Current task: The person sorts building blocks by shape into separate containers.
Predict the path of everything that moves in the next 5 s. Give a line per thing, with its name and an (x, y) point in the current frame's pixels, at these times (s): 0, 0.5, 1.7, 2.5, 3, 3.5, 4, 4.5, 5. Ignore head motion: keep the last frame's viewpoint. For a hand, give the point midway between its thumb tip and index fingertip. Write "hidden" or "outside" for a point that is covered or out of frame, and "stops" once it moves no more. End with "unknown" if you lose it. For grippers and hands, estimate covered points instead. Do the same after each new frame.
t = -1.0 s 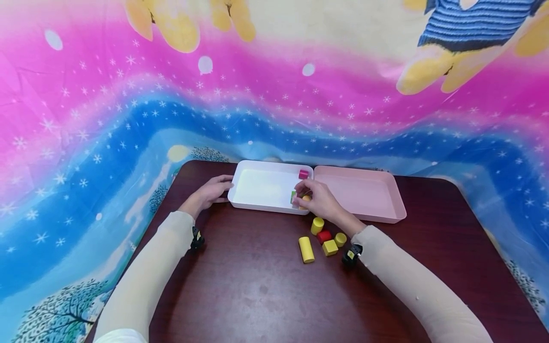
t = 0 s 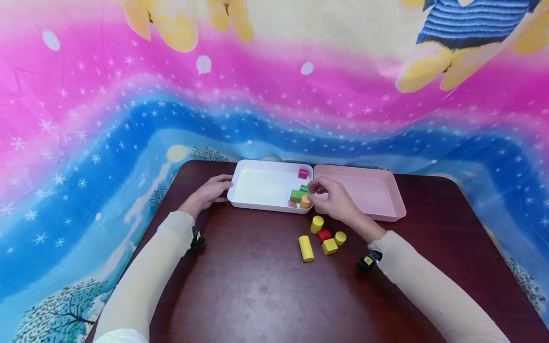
right hand: (310, 193) (317, 197) (331, 220) (327, 230) (326, 233) (326, 234) (324, 234) (326, 232) (330, 226)

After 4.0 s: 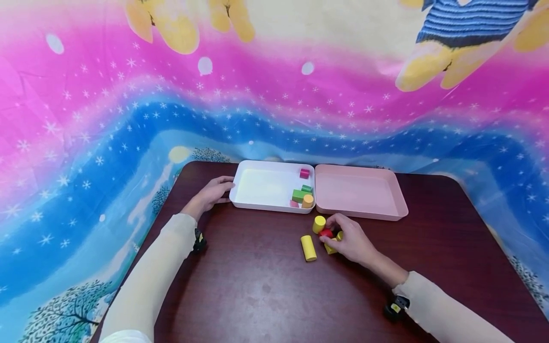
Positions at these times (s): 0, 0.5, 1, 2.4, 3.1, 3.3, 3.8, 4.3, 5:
small red block: (326, 234) (327, 233) (331, 227) (333, 211) (333, 207) (331, 205) (325, 199) (319, 192) (315, 187)
right hand: (326, 234) (327, 232) (332, 226) (336, 210) (337, 206) (336, 204) (328, 196) (324, 190) (318, 182)

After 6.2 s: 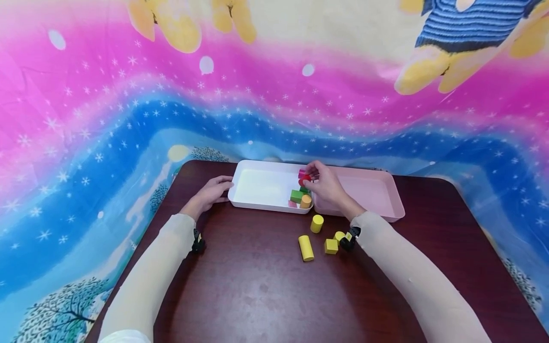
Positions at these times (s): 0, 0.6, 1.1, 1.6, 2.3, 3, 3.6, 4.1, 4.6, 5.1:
left hand: (236, 180) (236, 181) (236, 181) (236, 181) (235, 181) (235, 181) (236, 181) (236, 180) (231, 172) (243, 171)
right hand: (307, 176) (301, 177) (301, 179) (301, 180) (310, 181) (324, 186) (342, 189) (364, 194) (384, 199) (393, 198)

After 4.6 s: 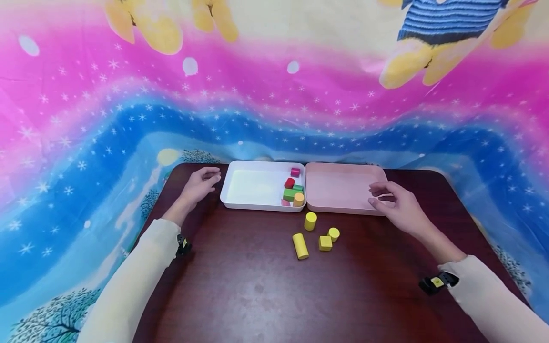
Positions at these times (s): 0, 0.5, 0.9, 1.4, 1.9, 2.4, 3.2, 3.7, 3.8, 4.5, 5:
left hand: (221, 173) (233, 172) (258, 183) (285, 208) (298, 234) (303, 242) (306, 245) stops
right hand: (374, 194) (383, 192) (387, 193) (392, 192) (395, 187) (394, 184) (392, 183) (392, 183) (392, 183) (392, 194) (392, 189)

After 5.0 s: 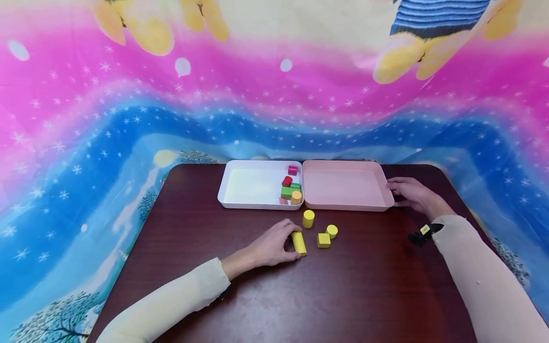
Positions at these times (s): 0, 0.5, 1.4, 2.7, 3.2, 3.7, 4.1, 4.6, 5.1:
long yellow cylinder block: (299, 244) (299, 244) (298, 230) (300, 201) (307, 194) (310, 190) stops
left hand: (304, 244) (304, 244) (302, 231) (304, 201) (310, 193) (312, 189) (317, 188) stops

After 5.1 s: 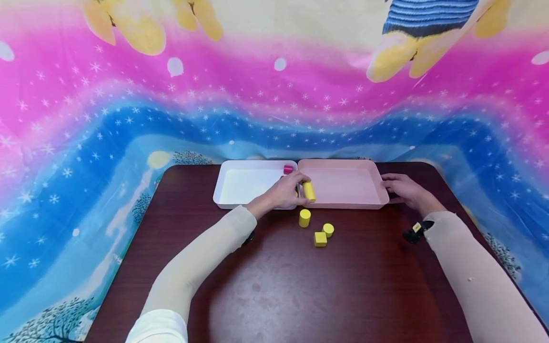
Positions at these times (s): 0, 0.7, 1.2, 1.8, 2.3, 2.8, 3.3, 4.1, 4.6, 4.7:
left hand: (313, 191) (311, 191) (309, 195) (309, 196) (314, 205) (314, 214) stops

